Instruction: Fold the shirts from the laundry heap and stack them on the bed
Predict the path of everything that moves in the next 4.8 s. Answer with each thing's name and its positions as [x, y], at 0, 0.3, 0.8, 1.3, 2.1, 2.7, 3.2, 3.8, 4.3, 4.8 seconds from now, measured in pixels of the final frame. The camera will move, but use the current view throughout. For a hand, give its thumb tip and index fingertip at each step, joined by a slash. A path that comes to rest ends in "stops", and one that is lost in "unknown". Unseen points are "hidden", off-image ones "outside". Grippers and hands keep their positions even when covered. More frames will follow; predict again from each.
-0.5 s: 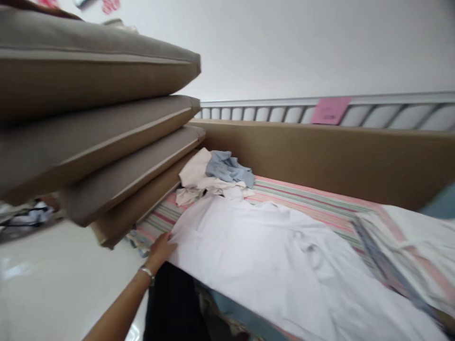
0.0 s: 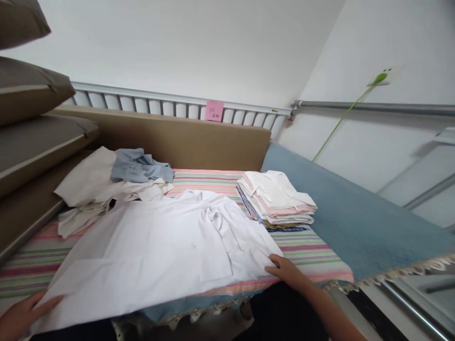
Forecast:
white long-sleeved shirt: [174, 248] [178, 253] [180, 250] [180, 246] [195, 246] [186, 249] [183, 248] [175, 247] [177, 245] [182, 248]
right hand: [267, 266]/[274, 268] [269, 262]/[274, 266] [244, 268]/[239, 268] [254, 256]/[252, 260] [255, 257]/[253, 260] [254, 258]/[252, 259] [258, 254]/[256, 255] [249, 245]/[247, 236] [255, 236]/[254, 239] [255, 247]/[252, 244]

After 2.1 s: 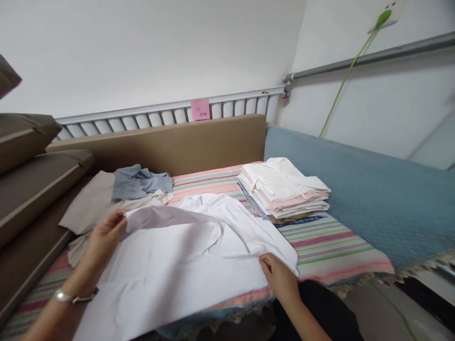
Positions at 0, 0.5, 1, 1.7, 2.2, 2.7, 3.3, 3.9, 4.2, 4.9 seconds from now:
white long-sleeved shirt: [188, 260] [185, 262] [184, 262] [169, 264] [167, 263] [176, 265] [182, 262] [188, 261] [178, 262] [187, 259]
left hand: [132, 219]/[132, 215] [86, 281]/[90, 288] [113, 275]/[120, 261] [89, 220]/[91, 217] [89, 200]/[90, 198] [69, 269]/[77, 263] [64, 320]/[78, 312] unknown
right hand: [263, 260]/[262, 264] [261, 261]/[261, 262] [265, 257]/[263, 258] [255, 246]/[252, 236] [258, 237]/[259, 240] [260, 249]/[258, 246] [264, 263]/[261, 265] [268, 268]/[263, 271] [268, 245]/[260, 242] [277, 263]/[262, 253]

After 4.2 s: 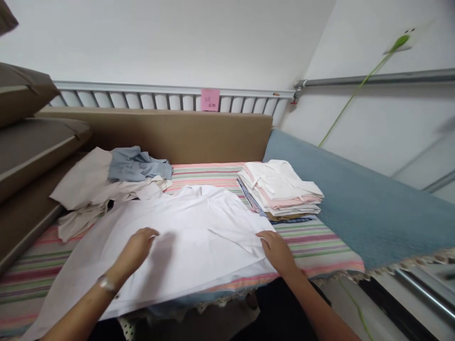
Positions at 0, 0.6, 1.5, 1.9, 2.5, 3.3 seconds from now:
white long-sleeved shirt: [178, 246] [185, 244] [193, 241] [188, 244] [181, 241] [174, 226]
left hand: [151, 237]/[158, 236] [196, 228]/[192, 231] [192, 266]/[189, 242] [142, 264]/[139, 245] [120, 246]/[120, 234] [122, 247]/[121, 235]
right hand: [264, 239]/[257, 235] [270, 255]/[257, 246] [216, 258]/[212, 242] [225, 260]/[222, 242] [226, 232]/[225, 223] [157, 191]/[161, 191]

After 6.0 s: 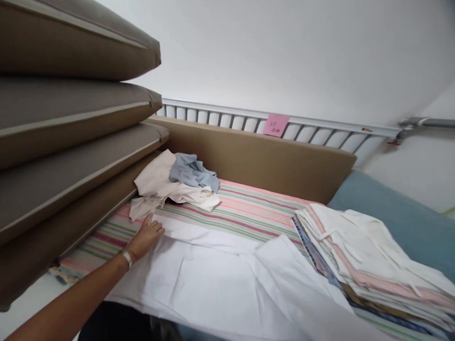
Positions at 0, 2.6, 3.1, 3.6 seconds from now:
white long-sleeved shirt: [227, 282] [239, 284] [218, 267] [229, 277]
left hand: [158, 230]/[162, 235] [204, 287]/[202, 288] [154, 224]/[151, 223] [160, 211]/[155, 216]

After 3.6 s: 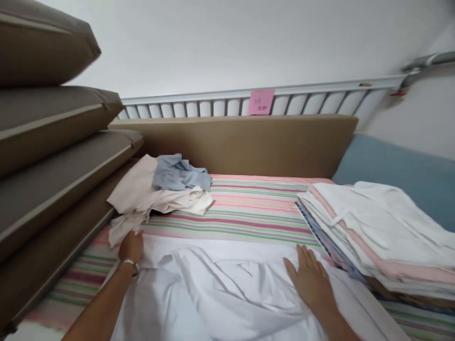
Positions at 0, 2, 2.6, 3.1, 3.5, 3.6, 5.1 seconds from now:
white long-sleeved shirt: [231, 294] [234, 325] [233, 310] [223, 316] [221, 305] [222, 303] [219, 291]
left hand: [142, 230]/[138, 236] [111, 337]/[116, 314] [144, 279]/[141, 264] [125, 282]/[121, 281] [144, 240]/[141, 240] [144, 237]/[143, 237] [163, 266]/[161, 249]
right hand: [287, 259]/[298, 246] [309, 300]/[294, 289] [297, 285]/[293, 284] [300, 279]/[301, 284] [281, 253]/[282, 258] [280, 251]/[281, 255] [263, 281]/[258, 262]

